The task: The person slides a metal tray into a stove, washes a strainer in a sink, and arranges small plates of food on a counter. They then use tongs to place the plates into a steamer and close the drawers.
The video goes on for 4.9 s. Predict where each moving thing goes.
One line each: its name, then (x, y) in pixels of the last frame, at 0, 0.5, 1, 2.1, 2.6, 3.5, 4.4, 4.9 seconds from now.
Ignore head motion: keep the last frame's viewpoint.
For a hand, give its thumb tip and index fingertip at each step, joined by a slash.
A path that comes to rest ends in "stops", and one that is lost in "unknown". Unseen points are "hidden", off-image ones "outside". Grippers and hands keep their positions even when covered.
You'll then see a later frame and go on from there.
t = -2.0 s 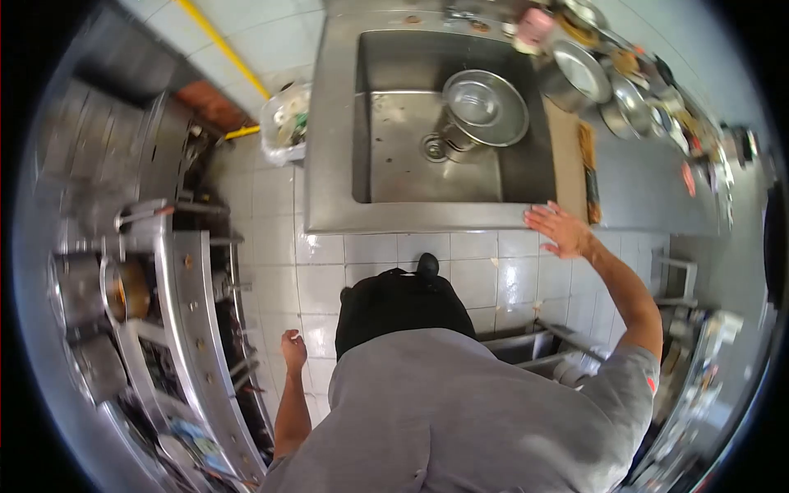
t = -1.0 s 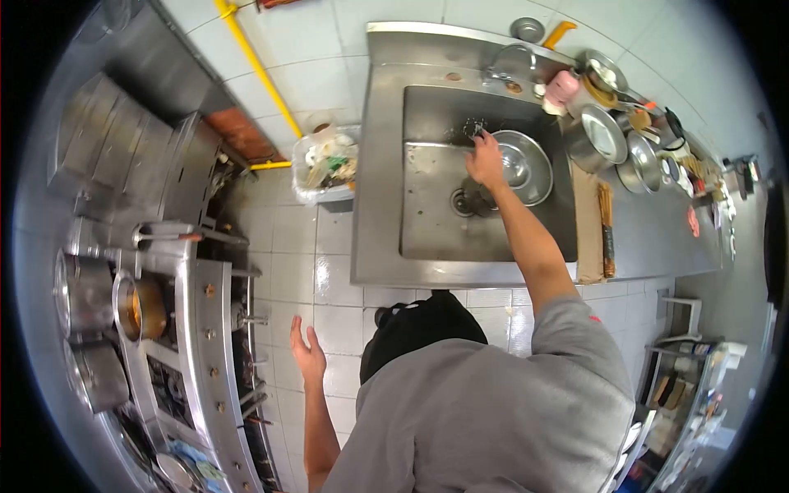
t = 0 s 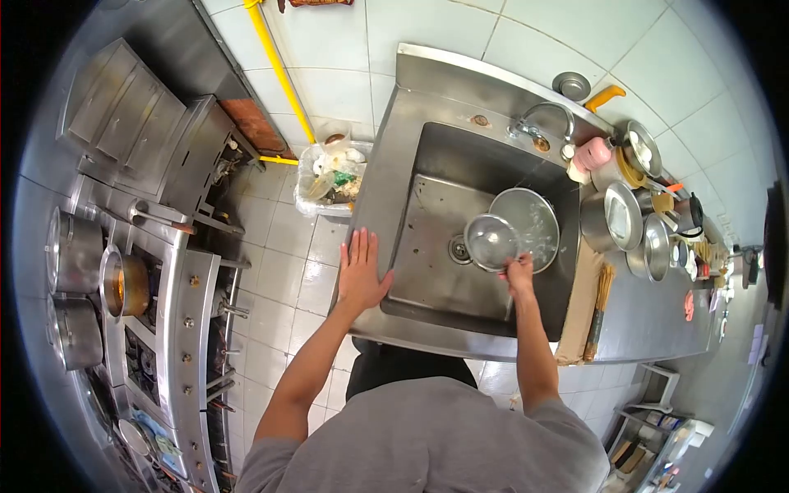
metal mesh strainer: (491, 242) (487, 129) (526, 232) (526, 232) (526, 232) (526, 232) (526, 232) hidden
left hand: (391, 270)/(371, 234) (412, 191)/(399, 157) (552, 158)/(553, 160) (549, 157)/(545, 154) (533, 146)/(539, 154) (523, 253)/(525, 259) (569, 360)/(563, 353) (602, 448)/(601, 437)
right hand: (506, 258)/(513, 253) (514, 157)/(520, 153) (548, 175)/(545, 172) (553, 131)/(541, 135) (538, 151)/(534, 144) (521, 242)/(502, 249) (435, 444)/(430, 444) (355, 479)/(346, 478)

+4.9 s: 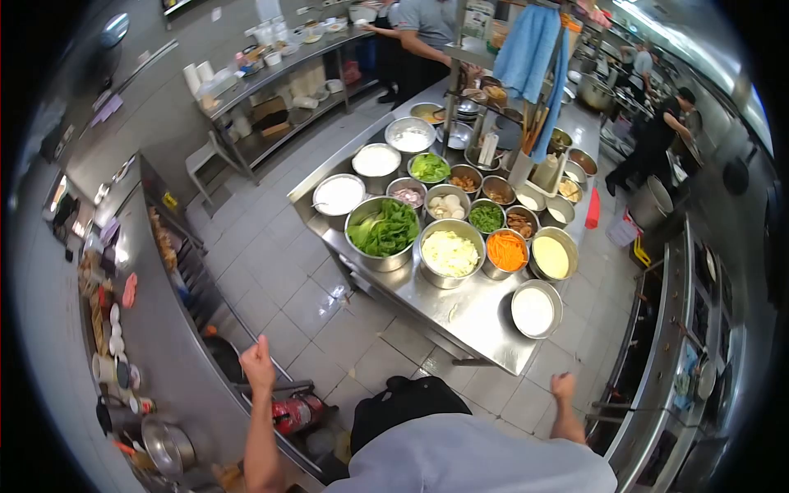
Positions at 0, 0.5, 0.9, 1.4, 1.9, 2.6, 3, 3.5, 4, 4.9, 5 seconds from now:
long blue towel: (552, 101) (552, 101) (552, 101) (556, 102) (580, 117) (530, 105) (528, 114) (528, 114) (528, 114) hidden hidden
left hand: (262, 337)/(262, 356) (263, 334)/(259, 315) (292, 250)/(291, 246) (475, 160)/(478, 157) (597, 176)/(575, 139) (394, 161)/(403, 133) (228, 201)/(229, 196) (204, 237)/(205, 238) (234, 201)/(234, 203) (341, 102)/(341, 104) (347, 100)/(348, 102)
right hand: (553, 375)/(560, 378) (567, 432)/(572, 433) (591, 304)/(593, 304) (552, 155)/(555, 154) (565, 119)/(561, 121) (529, 93)/(528, 101) (490, 167)/(498, 165) (324, 104)/(325, 103) (339, 159)/(343, 162) (367, 126)/(367, 131) (376, 120)/(375, 125)

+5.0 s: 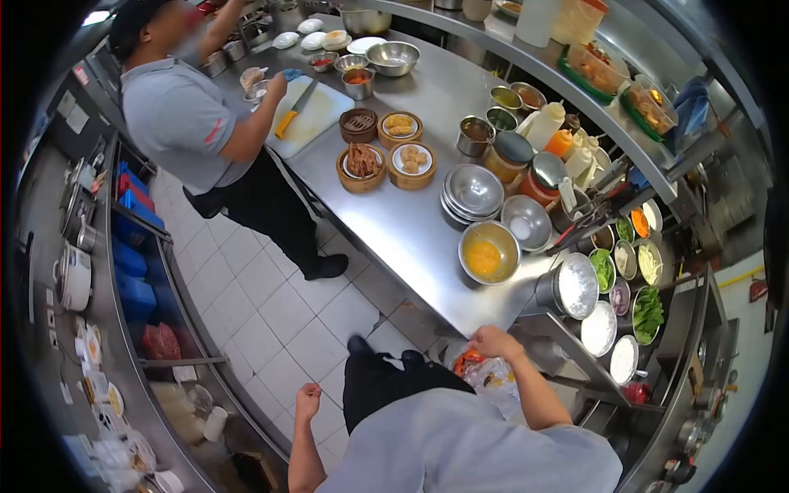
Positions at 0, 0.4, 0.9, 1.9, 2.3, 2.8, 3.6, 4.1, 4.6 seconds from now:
bamboo steamer with plate of yellow rolls: (399, 127) (399, 127) (399, 127) (410, 208) (404, 205) (406, 210) (408, 215) (417, 181) (429, 147)
left hand: (319, 390)/(317, 389) (285, 332)/(286, 331) (285, 257)/(287, 255) (380, 210)/(379, 205) (393, 224)/(388, 215) (391, 227)/(387, 214) (387, 220)/(385, 214) (390, 183)/(389, 190) (407, 153)/(407, 161)
right hand: (472, 347)/(477, 348) (426, 221)/(428, 223) (419, 126)/(422, 132) (436, 215)/(441, 222) (421, 223)/(428, 218) (413, 236)/(421, 224) (426, 233)/(428, 239) (455, 171)/(458, 171) (478, 129)/(479, 130)

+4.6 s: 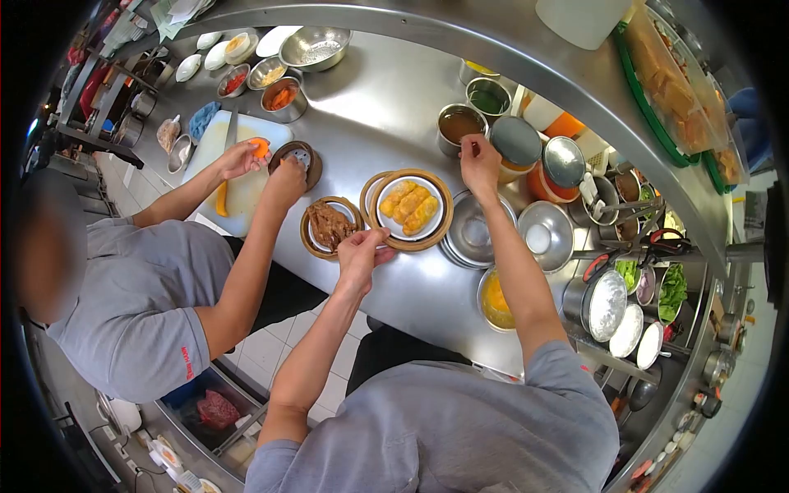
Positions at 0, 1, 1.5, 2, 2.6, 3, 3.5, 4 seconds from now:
bamboo steamer with plate of yellow rolls: (411, 210) (433, 153) (442, 138) (450, 141) (445, 138) (455, 146) (453, 147) (444, 143)
small metal sauce ladle: (466, 138) (476, 116) (471, 102) (455, 112) (466, 130) (475, 116) (457, 127) (465, 116)
left hand: (384, 229)/(386, 233) (414, 171)/(409, 184) (424, 151)/(419, 167) (430, 154)/(419, 166) (425, 153)/(419, 167) (431, 163)/(423, 175) (432, 162)/(424, 175) (421, 162)/(417, 174)
right hand: (466, 140)/(467, 138) (529, 121)/(519, 118) (543, 109)/(532, 104) (524, 117)/(513, 111) (540, 140)/(529, 131) (542, 134)/(534, 124) (529, 159)/(521, 146) (552, 152)/(545, 142)

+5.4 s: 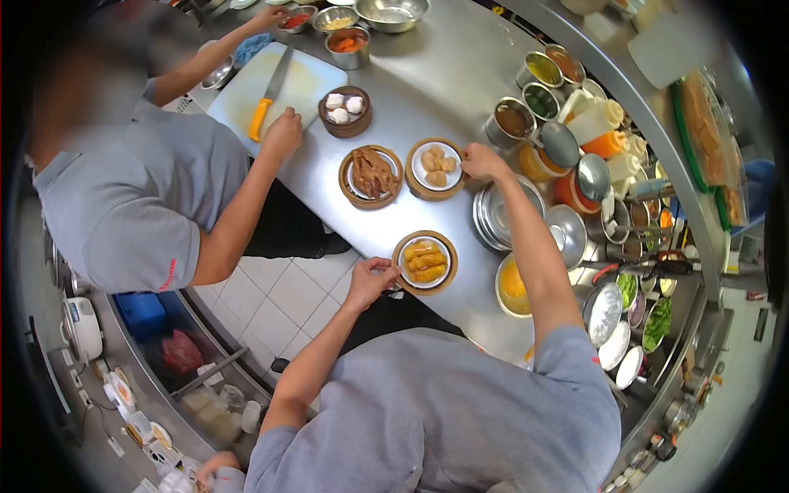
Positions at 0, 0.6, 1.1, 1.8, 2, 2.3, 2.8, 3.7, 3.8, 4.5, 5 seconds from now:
bamboo steamer with plate of pale meat pieces: (435, 168) (432, 171) (426, 164) (410, 151) (410, 151) (409, 152) (415, 153) (412, 197) (404, 199) (405, 189) (417, 160)
left hand: (399, 268)/(395, 267) (389, 254)/(385, 249) (390, 258)/(388, 250) (393, 260)/(388, 251) (392, 261)/(389, 251) (392, 260)/(387, 250) (399, 230)/(388, 217) (342, 258)/(333, 191) (327, 254)/(323, 183) (330, 249)/(334, 173) (392, 185)/(384, 172)
right hand: (468, 166)/(469, 170) (465, 169)/(462, 170) (455, 164)/(456, 165) (433, 154)/(435, 163) (434, 155)/(435, 165) (436, 155)/(437, 161) (440, 155)/(443, 164) (497, 224)/(504, 163) (491, 229)/(497, 167) (491, 232)/(506, 169) (460, 156)/(461, 148)

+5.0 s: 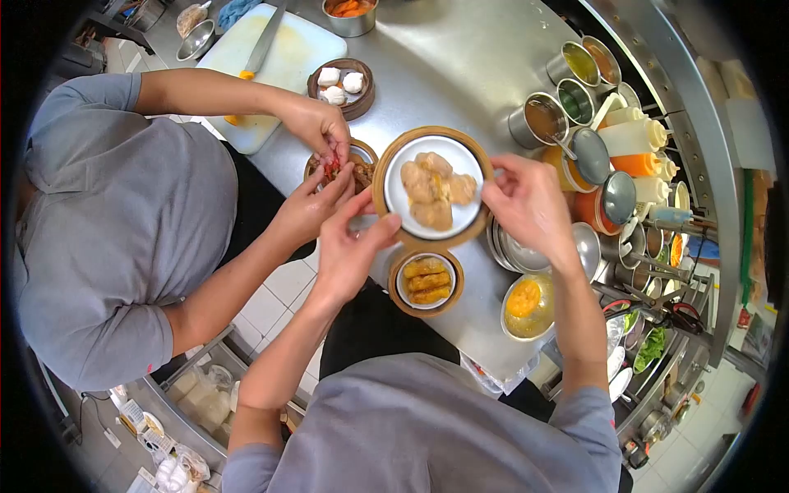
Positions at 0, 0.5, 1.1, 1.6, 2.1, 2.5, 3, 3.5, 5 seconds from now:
bamboo steamer with plate of pale meat pieces: (433, 187) (432, 160) (429, 162) (431, 163) (437, 165) (470, 194) (433, 292) (437, 292) (418, 340)
bamboo steamer with plate of chicken feet: (345, 170) (345, 170) (345, 170) (345, 170) (345, 170) (345, 170) (345, 170) (345, 170) (408, 219)
left hand: (396, 217)/(384, 190) (418, 182)/(402, 176) (425, 214)/(394, 179) (426, 217)/(392, 181) (427, 219)/(401, 181) (433, 252)/(421, 211) (392, 334)/(389, 301) (402, 326)/(399, 285) (386, 303)/(341, 223)
right hand: (492, 186)/(492, 170) (470, 157)/(476, 160) (467, 162)/(469, 163) (467, 162)/(469, 171) (474, 160)/(475, 163) (514, 196)/(518, 195) (466, 306)/(473, 303) (465, 306)/(468, 293) (456, 282)/(465, 209)

